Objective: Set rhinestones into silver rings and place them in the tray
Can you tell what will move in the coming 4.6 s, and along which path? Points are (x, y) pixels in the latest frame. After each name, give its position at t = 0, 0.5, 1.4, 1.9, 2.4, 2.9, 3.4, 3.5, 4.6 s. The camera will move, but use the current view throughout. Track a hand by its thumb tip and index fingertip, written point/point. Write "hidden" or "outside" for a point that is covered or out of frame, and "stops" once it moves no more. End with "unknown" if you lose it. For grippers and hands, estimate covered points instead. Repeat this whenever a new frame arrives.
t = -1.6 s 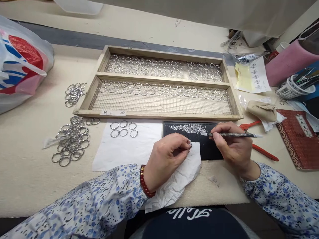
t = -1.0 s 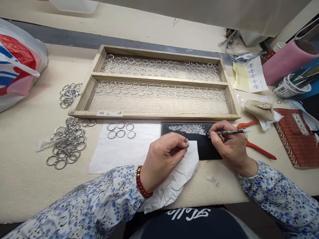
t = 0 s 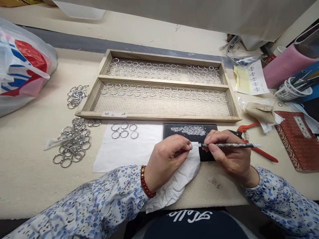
patterned rhinestone picker pen: (228, 145) (227, 146) (235, 136) (230, 131) (231, 131) (229, 145) (228, 146) (228, 146) (233, 135)
right hand: (209, 146)/(208, 147) (208, 147)/(208, 147) (218, 134)/(216, 137) (217, 131)/(216, 135) (218, 131)/(216, 134) (210, 145)/(210, 146) (208, 147)/(207, 147) (208, 146)/(206, 147) (216, 134)/(215, 136)

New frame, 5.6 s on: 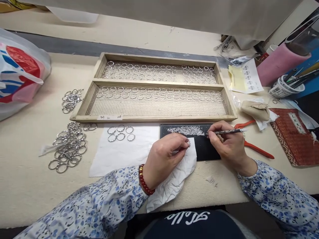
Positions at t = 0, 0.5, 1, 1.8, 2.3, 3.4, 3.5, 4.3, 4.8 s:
patterned rhinestone picker pen: (225, 132) (230, 134) (224, 142) (223, 142) (223, 142) (225, 135) (224, 133) (223, 134) (226, 142)
right hand: (210, 131)/(210, 135) (213, 134)/(211, 137) (206, 143)/(205, 143) (205, 143)/(204, 144) (204, 142)/(204, 144) (211, 134)/(209, 136) (212, 133)/(210, 136) (208, 133)/(208, 136) (208, 142)/(206, 144)

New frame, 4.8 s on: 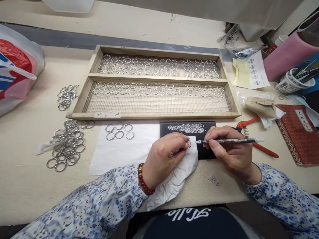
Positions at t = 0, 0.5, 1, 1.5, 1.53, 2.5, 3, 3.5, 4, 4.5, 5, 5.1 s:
patterned rhinestone picker pen: (229, 141) (227, 143) (230, 135) (227, 131) (227, 131) (228, 143) (227, 143) (229, 131) (227, 130) (230, 142) (227, 143) (227, 143)
right hand: (210, 141)/(208, 143) (207, 143)/(206, 144) (212, 134)/(210, 137) (212, 131)/(211, 134) (212, 131)/(211, 134) (207, 144)/(205, 144) (207, 143)/(204, 144) (213, 130)/(211, 133) (213, 131)/(212, 133) (211, 142)/(210, 145) (207, 143)/(206, 146) (206, 144)/(206, 146)

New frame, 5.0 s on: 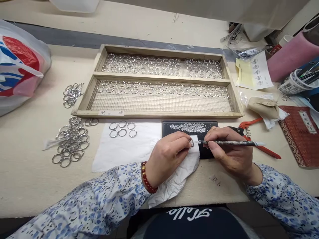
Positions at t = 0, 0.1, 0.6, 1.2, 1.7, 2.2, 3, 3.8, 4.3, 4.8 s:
patterned rhinestone picker pen: (229, 143) (229, 143) (229, 143) (234, 130) (231, 130) (232, 139) (228, 141) stops
right hand: (209, 143)/(208, 145) (208, 143)/(208, 145) (209, 143)/(207, 145) (217, 130)/(216, 133) (216, 129)/(215, 133) (214, 138)/(212, 140) (209, 142)/(208, 143) stops

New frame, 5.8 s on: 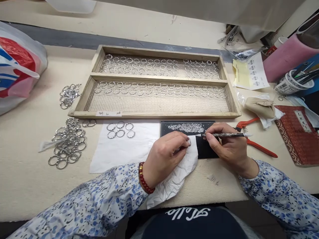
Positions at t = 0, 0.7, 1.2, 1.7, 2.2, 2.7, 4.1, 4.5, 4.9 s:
patterned rhinestone picker pen: (224, 135) (218, 151) (217, 156) (227, 144) (221, 138) (218, 139) (221, 138) (228, 145) (227, 146)
right hand: (208, 134)/(207, 136) (202, 146)/(202, 149) (207, 144)/(203, 151) (208, 143)/(204, 141) (202, 138)/(201, 139) (200, 139)/(198, 139) (203, 137)/(201, 137) (205, 145)/(202, 142) (205, 146)/(202, 143)

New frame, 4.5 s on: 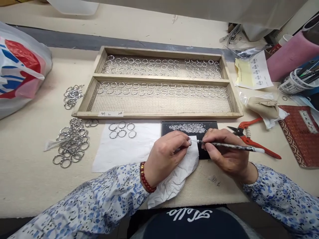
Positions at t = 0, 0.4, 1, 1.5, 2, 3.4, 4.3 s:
patterned rhinestone picker pen: (229, 146) (229, 147) (228, 147) (228, 147) (229, 147) (223, 139) (222, 139)
right hand: (206, 146)/(203, 143) (206, 147)/(203, 144) (205, 147)/(203, 145) (206, 147)/(203, 145) (206, 147)/(203, 145) (206, 139)/(204, 140) (205, 140)/(203, 140)

